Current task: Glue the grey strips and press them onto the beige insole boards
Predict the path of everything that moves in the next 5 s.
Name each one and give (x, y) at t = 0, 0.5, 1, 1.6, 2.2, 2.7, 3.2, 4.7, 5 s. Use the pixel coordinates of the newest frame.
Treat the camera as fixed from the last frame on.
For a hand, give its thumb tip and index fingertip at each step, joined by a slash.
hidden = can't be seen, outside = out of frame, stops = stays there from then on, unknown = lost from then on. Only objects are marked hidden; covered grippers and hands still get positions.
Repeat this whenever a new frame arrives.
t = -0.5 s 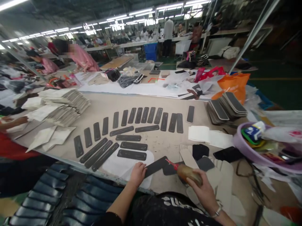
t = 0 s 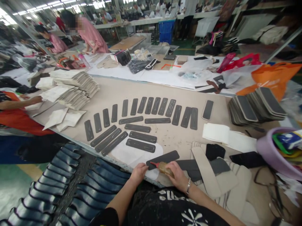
glue squeeze bottle with red nozzle: (165, 168) (165, 167) (186, 163) (167, 167) (166, 170) (188, 164) (169, 168) (189, 164) (182, 168)
right hand: (169, 173)/(166, 168) (170, 174)/(163, 170) (191, 170)/(185, 165) (173, 173)/(169, 169) (172, 176)/(166, 173) (194, 173)/(189, 167) (176, 175)/(170, 171) (195, 171)/(188, 165) (188, 174)/(182, 169)

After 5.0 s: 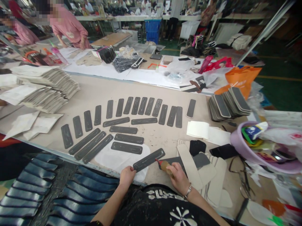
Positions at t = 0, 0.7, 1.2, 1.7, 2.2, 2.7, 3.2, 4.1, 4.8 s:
glue squeeze bottle with red nozzle: (167, 167) (165, 165) (172, 162) (173, 164) (198, 174) (213, 189) (204, 183) (186, 168) (202, 178)
grey strip: (149, 159) (148, 162) (127, 165) (119, 157) (120, 156) (118, 157) stops
grey strip: (175, 161) (175, 161) (175, 161) (175, 161) (175, 161) (174, 164) (162, 164) (154, 160) (154, 161)
left hand: (134, 171)/(134, 172) (130, 174)/(131, 173) (109, 163)/(107, 162) (100, 155)/(100, 155) (112, 150)/(111, 151) (163, 168)/(162, 163) (145, 164)/(144, 161) (162, 165)/(163, 160) (164, 159)/(166, 156)
right hand: (173, 173)/(167, 169) (168, 170)/(167, 164) (172, 168)/(175, 160) (173, 169)/(176, 163) (199, 178)/(206, 174) (216, 195)/(223, 191) (206, 189)/(211, 182) (188, 170)/(194, 165) (203, 181)/(209, 176)

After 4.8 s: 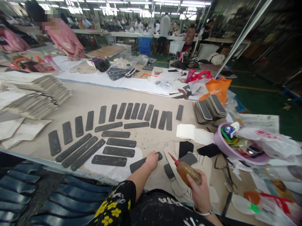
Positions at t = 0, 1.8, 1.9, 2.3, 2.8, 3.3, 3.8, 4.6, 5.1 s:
glue squeeze bottle with red nozzle: (188, 173) hidden (171, 169) (151, 167) (142, 169) (153, 165) (166, 161) (143, 170) (156, 170)
left hand: (156, 160)/(157, 158) (114, 194)/(116, 194) (116, 189)/(118, 187) (128, 175)/(132, 173) (130, 174)/(133, 172) stops

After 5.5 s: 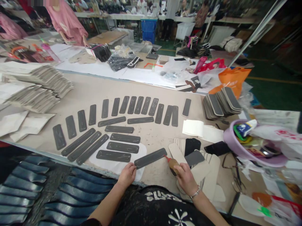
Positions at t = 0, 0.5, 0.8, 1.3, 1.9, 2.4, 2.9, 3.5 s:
glue squeeze bottle with red nozzle: (174, 165) (159, 167) (176, 161) (176, 164) (174, 161) (185, 164) (187, 170) hidden
grey strip: (151, 158) (151, 158) (150, 158) (150, 158) (150, 158) (153, 143) (151, 128) (151, 128)
left hand: (135, 168)/(138, 169) (135, 168)/(134, 169) (135, 167)/(135, 169) (135, 168)/(136, 171) (134, 167)/(135, 170) (137, 143)/(138, 144) (138, 126)/(137, 126) (152, 133)/(152, 133)
right hand: (179, 172)/(174, 168) (165, 173)/(159, 171) (181, 167)/(177, 162) (180, 170)/(176, 166) (177, 167)/(174, 162) (186, 171)/(188, 165) (187, 176)/(191, 171) unknown

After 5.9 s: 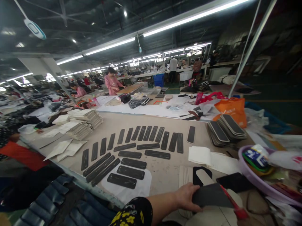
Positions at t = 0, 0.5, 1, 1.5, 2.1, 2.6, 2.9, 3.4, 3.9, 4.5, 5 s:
glue squeeze bottle with red nozzle: hidden hidden outside (176, 189) (155, 185) (169, 182) (178, 181) (169, 183) (156, 188) (180, 188) (164, 188)
grey strip: (212, 196) (219, 207) (174, 176) (162, 180) stops
left hand: (204, 217)/(200, 187) (204, 212)/(208, 203) (164, 187)/(167, 178) (148, 190)/(151, 189) (146, 189)/(149, 191) stops

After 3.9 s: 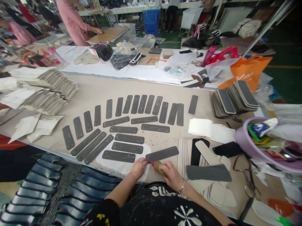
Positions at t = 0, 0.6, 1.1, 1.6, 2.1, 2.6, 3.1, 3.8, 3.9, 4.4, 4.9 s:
glue squeeze bottle with red nozzle: (159, 167) (183, 164) (167, 166) (181, 161) (176, 165) (187, 158) (180, 165) (195, 173) (198, 176) (222, 196) outside
grey strip: (162, 154) (162, 154) (161, 154) (161, 154) (161, 154) (161, 154) (161, 153) (158, 138) (159, 138) (162, 138) (162, 138)
left hand: (147, 163)/(148, 165) (147, 163)/(148, 165) (147, 162)/(148, 165) (146, 162)/(148, 164) (146, 163)/(147, 163) (146, 162)/(146, 163) (146, 162)/(146, 164) (143, 136)/(143, 137) (144, 135)/(143, 136) (160, 142)/(159, 140) (190, 169)/(189, 168)
right hand: (165, 173)/(159, 169) (189, 172)/(184, 166) (173, 174)/(167, 170) (188, 170)/(182, 164) (183, 173)/(177, 168) (192, 165)/(188, 160) (186, 172)/(183, 166) (197, 181)/(199, 176) (198, 183)/(201, 178) (222, 202)/(230, 200) outside

